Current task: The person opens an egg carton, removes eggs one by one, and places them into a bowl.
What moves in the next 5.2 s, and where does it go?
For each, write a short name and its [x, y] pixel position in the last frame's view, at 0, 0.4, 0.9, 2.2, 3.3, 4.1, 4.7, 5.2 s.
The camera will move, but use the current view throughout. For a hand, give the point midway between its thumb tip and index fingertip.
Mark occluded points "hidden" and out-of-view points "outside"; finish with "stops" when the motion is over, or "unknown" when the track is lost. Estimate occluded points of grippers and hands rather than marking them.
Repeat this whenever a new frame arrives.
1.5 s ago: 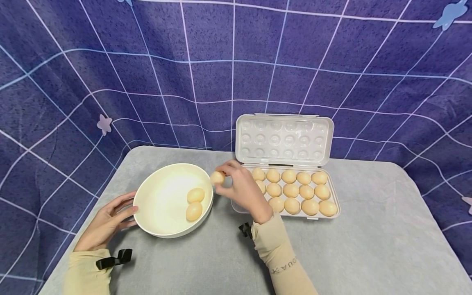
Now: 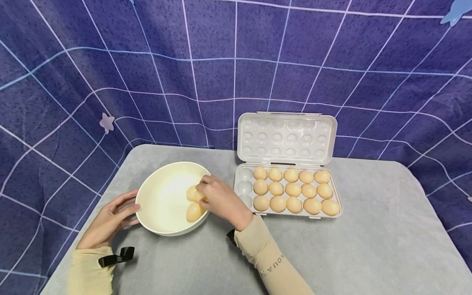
light brown egg: [201, 194] [202, 197] [203, 198] [203, 207] stops
light brown egg: [260, 187] [260, 187] [260, 187] [260, 187] [261, 187] [260, 186] [253, 181] [226, 187]
right hand: [195, 196] [197, 198] [198, 197] [221, 184] [255, 184] [254, 186] [242, 181] [218, 186]

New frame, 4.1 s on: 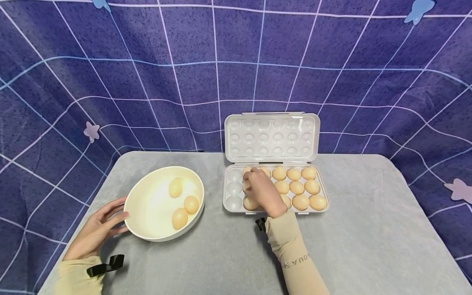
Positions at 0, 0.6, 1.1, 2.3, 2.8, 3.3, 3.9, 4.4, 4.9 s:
light brown egg: [248, 186] [240, 181] [213, 188] [185, 201] [183, 197] [183, 197] [183, 193] stops
right hand: [242, 186] [230, 181] [205, 188] [183, 207] [181, 206] [180, 202] [188, 193] [205, 183] [226, 176]

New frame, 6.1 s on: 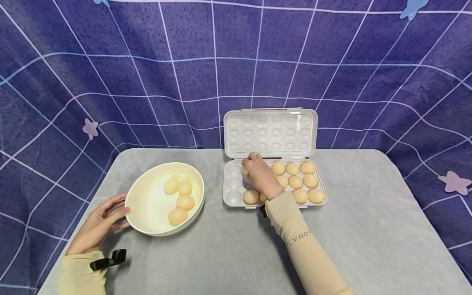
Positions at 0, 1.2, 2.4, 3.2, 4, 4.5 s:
light brown egg: [247, 170] [244, 167] [194, 176] [191, 183] [188, 190] [186, 191]
right hand: [242, 170] [237, 167] [187, 179] [186, 187] [183, 188] [179, 190]

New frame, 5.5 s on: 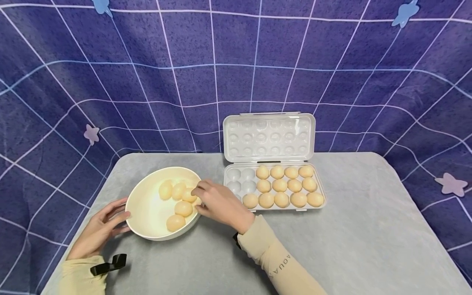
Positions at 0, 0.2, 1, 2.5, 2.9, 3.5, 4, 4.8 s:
light brown egg: [250, 201] [250, 201] hidden [249, 200] [248, 196] [237, 190] [216, 191] [191, 202]
right hand: [191, 201] [198, 199] [232, 194] [242, 199] [239, 195] [227, 190] [206, 191] [181, 203]

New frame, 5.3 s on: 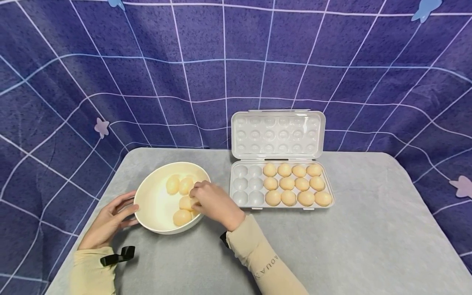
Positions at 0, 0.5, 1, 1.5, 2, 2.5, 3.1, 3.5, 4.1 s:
right hand: [189, 204] [186, 207] [185, 209] [188, 208] [191, 207] [207, 199] [232, 192] [248, 187] [263, 182]

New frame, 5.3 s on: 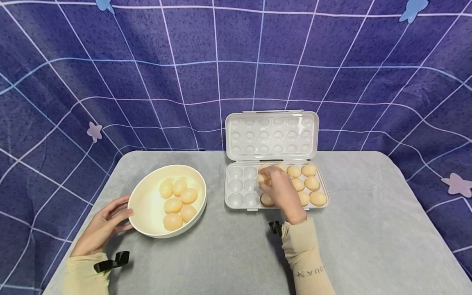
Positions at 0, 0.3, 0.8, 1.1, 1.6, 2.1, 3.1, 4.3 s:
light brown egg: [263, 179] [254, 180] [219, 184] [201, 189] [192, 201] [189, 206] stops
right hand: [255, 178] [246, 179] [211, 183] [193, 188] [186, 202] [185, 208] [183, 205] [231, 176]

